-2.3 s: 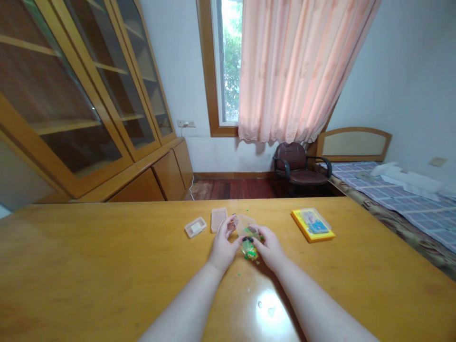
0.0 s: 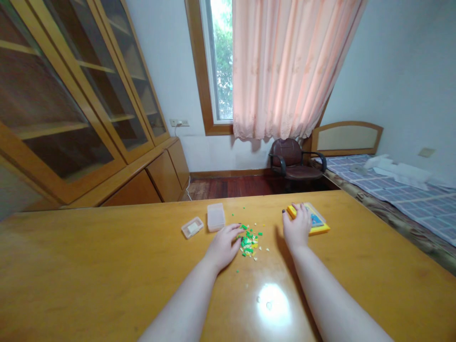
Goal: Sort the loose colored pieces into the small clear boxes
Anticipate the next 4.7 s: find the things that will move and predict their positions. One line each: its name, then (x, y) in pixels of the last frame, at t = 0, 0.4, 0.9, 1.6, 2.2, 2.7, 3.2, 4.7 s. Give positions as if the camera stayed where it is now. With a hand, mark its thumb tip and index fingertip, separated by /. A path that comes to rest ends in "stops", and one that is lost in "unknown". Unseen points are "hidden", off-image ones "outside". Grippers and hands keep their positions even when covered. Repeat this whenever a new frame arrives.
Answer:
clear plastic box for blue pieces: (313, 217) (305, 212) (287, 205) (241, 233) (242, 230) (242, 229) (244, 231) (247, 225)
left hand: (239, 238)/(245, 231) (233, 233)/(232, 223) (234, 232)/(235, 223) (242, 232)/(239, 221) (243, 234)/(239, 218) (242, 233)/(240, 218) (242, 232)/(239, 220) (244, 239)/(236, 217)
right hand: (286, 212)/(293, 205) (296, 214)/(311, 207) (282, 210)/(292, 202) (243, 246)/(239, 225) (247, 237)/(242, 223) (246, 236)/(241, 223) (249, 230)/(242, 222) (259, 222)/(253, 216)

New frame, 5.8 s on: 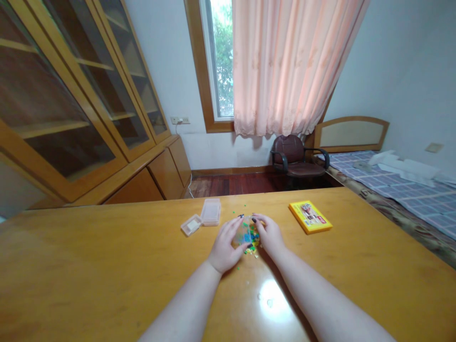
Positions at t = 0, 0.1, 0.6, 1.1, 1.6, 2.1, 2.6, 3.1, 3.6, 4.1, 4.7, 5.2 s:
clear plastic box for blue pieces: (247, 228) (242, 223) (242, 224) (242, 228) (247, 228) (257, 221) (254, 222) (241, 227) (203, 206) (208, 202) stops
yellow plastic case: (310, 216) (310, 216) (310, 216) (310, 216) (310, 216) (310, 216) (310, 216) (310, 216) (310, 216) (310, 216) (308, 214) (277, 216)
left hand: (246, 243)/(242, 219) (240, 234)/(233, 214) (240, 234)/(232, 216) (243, 237)/(236, 216) (247, 240)/(240, 216) (248, 242)/(247, 220) (247, 241)/(246, 219) (238, 233)/(234, 223) (208, 216)/(206, 206) (210, 219)/(216, 210) (205, 222)/(210, 217) (247, 236)/(243, 221)
right hand: (256, 221)/(251, 218) (250, 228)/(245, 220) (243, 241)/(240, 221) (243, 244)/(238, 220) (246, 236)/(241, 221) (258, 217)/(255, 208) (257, 218)/(252, 213) (246, 236)/(243, 222) (251, 226)/(246, 221) (253, 225)/(248, 221) (294, 220)/(311, 209) (275, 227)/(279, 212)

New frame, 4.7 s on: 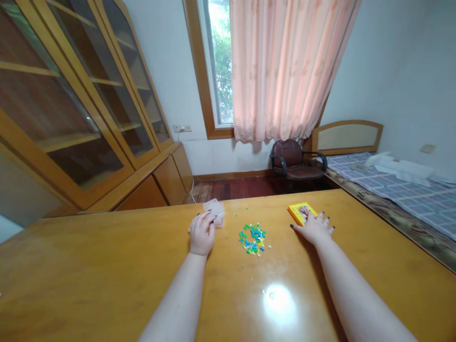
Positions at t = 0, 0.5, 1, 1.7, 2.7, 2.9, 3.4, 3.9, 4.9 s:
yellow plastic case: (305, 215) (276, 217) (250, 231) (247, 216) (251, 216) (251, 214) (254, 222) (289, 213) (294, 220)
pile of small colored pieces: (252, 238) (252, 238) (252, 238) (252, 238) (252, 238) (252, 238) (252, 238) (258, 236) (256, 255)
left hand: (210, 224)/(215, 219) (249, 236)/(245, 222) (251, 238)/(248, 221) (236, 229)/(233, 219) (234, 236)/(233, 223) (232, 234)/(229, 221) (248, 243)/(245, 225) (252, 232)/(244, 217) (259, 245)/(260, 229)
right hand: (292, 221)/(308, 210) (274, 228)/(278, 213) (253, 248)/(252, 223) (266, 229)/(262, 219) (276, 224)/(272, 220) (275, 224)/(271, 220) (251, 251)/(255, 223) (296, 218)/(297, 213) (302, 222)/(300, 220)

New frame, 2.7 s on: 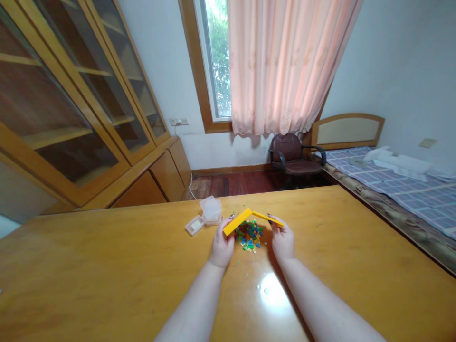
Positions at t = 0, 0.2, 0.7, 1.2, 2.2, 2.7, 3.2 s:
yellow plastic case: (248, 215) (247, 213) (250, 222) (286, 211) (291, 218) (308, 239) (276, 217)
pile of small colored pieces: (249, 235) (249, 235) (249, 235) (254, 235) (252, 252) (255, 255) (241, 258)
left hand: (231, 234)/(230, 221) (229, 231)/(226, 218) (244, 241)/(242, 223) (249, 229)/(241, 214) (256, 242)/(257, 226) (283, 242)/(281, 225) (230, 287)/(226, 256)
right hand: (273, 222)/(269, 217) (272, 222)/(268, 218) (247, 249)/(252, 221) (292, 216)/(294, 211) (299, 220)/(297, 217) (317, 241)/(311, 236) (279, 227)/(280, 216)

